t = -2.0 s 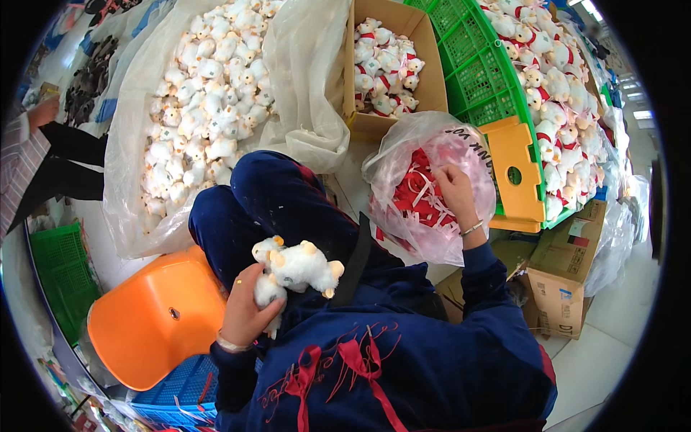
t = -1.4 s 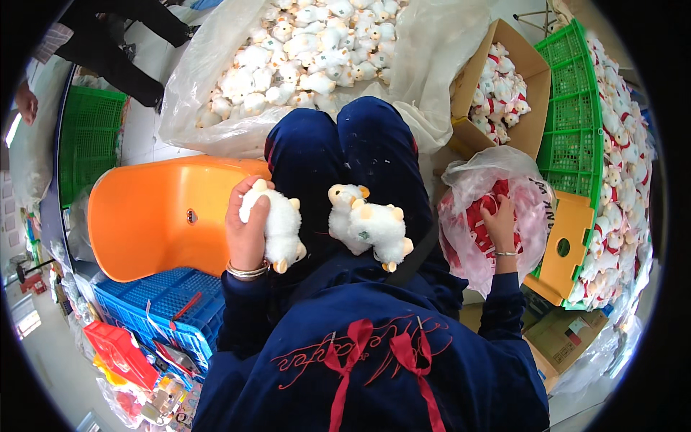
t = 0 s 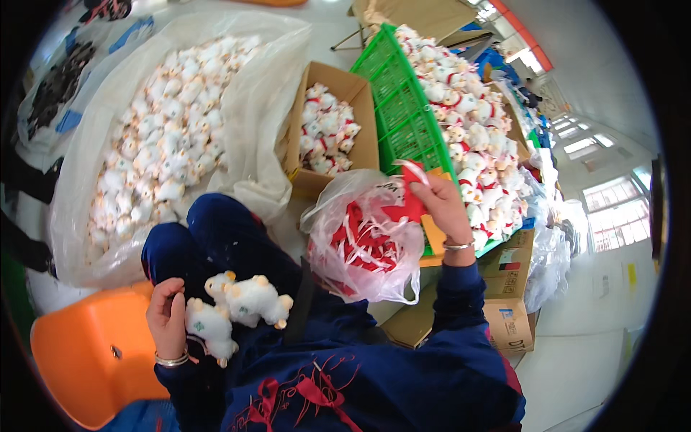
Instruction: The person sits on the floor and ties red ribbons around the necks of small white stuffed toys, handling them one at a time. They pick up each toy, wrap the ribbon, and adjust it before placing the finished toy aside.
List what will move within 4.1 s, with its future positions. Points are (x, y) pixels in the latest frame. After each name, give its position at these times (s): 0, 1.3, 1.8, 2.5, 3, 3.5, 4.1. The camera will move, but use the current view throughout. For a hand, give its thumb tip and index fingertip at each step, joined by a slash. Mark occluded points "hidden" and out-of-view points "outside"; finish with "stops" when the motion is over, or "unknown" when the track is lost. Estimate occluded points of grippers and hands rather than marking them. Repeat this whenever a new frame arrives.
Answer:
red ribbon with pale pink ties: (411, 192) (187, 261) (237, 208) (256, 190) (193, 210) (194, 249) (153, 267)
red ribbon with pale pink ties: (405, 211) (183, 265) (227, 226) (221, 231) (169, 307) stops
left hand: (180, 298)/(179, 285) (194, 268)/(199, 261) (210, 275)/(211, 275) (214, 281)/(197, 249) (203, 221)/(207, 215) (190, 250)/(185, 229) (140, 275)/(137, 271)
right hand: (412, 187)/(404, 185) (194, 236)/(205, 239) (270, 129)/(250, 157) (287, 112)/(269, 143) (201, 185)/(192, 189) (200, 244)/(200, 239) (172, 257)/(173, 244)

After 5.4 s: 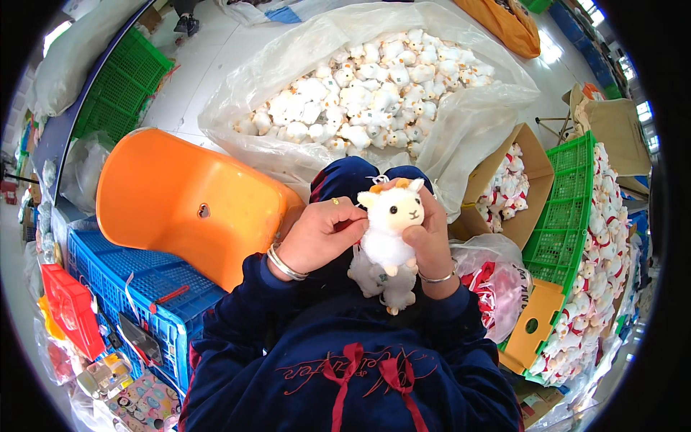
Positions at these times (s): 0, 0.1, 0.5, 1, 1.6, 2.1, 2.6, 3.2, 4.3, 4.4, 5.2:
small white plush alpaca: (391, 225) (385, 228) (372, 217) (351, 212) (348, 204) (345, 191) (373, 192) (377, 187) stops
red ribbon with pale pink ties: (351, 225) (349, 226) (343, 230) (382, 197) (378, 202) (373, 196) (398, 190) (392, 187) (389, 173) (386, 172) (390, 177)
left hand: (363, 226)/(366, 226) (361, 229)/(365, 229) (370, 238)/(373, 208) (355, 223)/(359, 196) (351, 208)/(352, 194) (356, 191)/(336, 184) (372, 200)/(369, 192) (369, 192)/(360, 187) (372, 159)/(381, 169) (383, 171)/(389, 168) (386, 173)/(382, 170)
right hand: (399, 234)/(385, 182) (391, 235)/(377, 184) (386, 218)/(364, 177) (389, 193)/(376, 180) (383, 203)/(380, 201) (366, 194)/(370, 193) (391, 187)/(393, 188) (390, 184)/(394, 183) (384, 175)/(385, 171) (384, 173)/(384, 170) (397, 160)/(389, 145)

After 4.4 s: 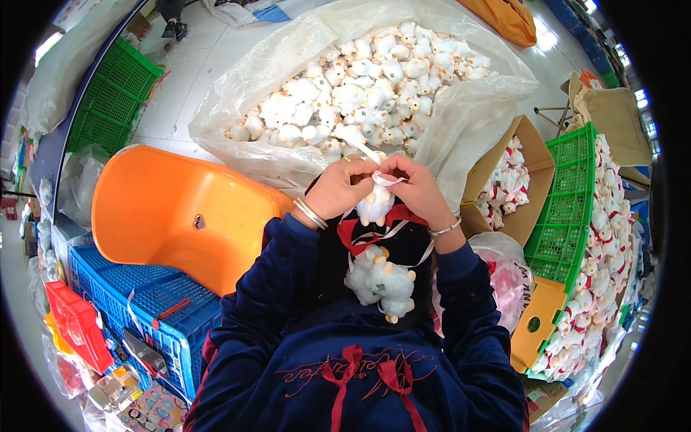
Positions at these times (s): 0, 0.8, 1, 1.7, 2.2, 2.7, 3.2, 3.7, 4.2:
left hand: (377, 178)/(383, 174) (381, 178)/(376, 176) (380, 179)/(377, 176) (370, 174)/(368, 174) (369, 175)/(369, 172) (370, 182)/(371, 175) (372, 180)/(369, 175) (369, 172)/(365, 164) (368, 168)/(369, 164)
right hand: (379, 179)/(379, 175) (391, 164)/(382, 148) (389, 173)/(378, 146) (394, 150)/(400, 159) (381, 159)/(384, 164) (387, 149)/(387, 158) (380, 147)/(380, 153) (392, 161)/(386, 164) (387, 178)/(383, 181)

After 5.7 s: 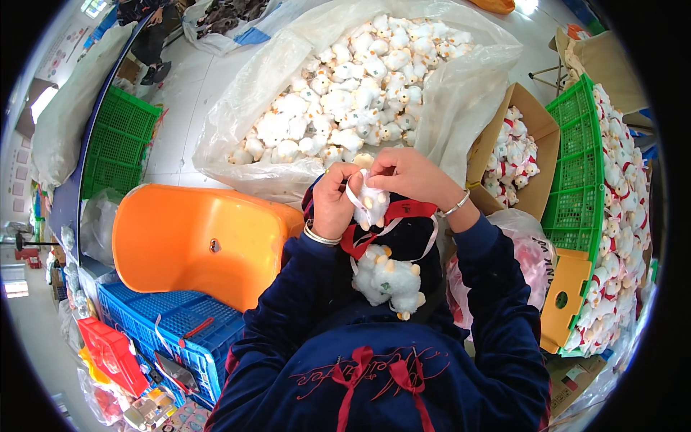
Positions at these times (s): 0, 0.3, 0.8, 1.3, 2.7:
right hand: (371, 182)/(376, 180) (365, 172)/(373, 166) (382, 179)/(381, 180) (391, 139)/(396, 155) (378, 158)/(379, 167)

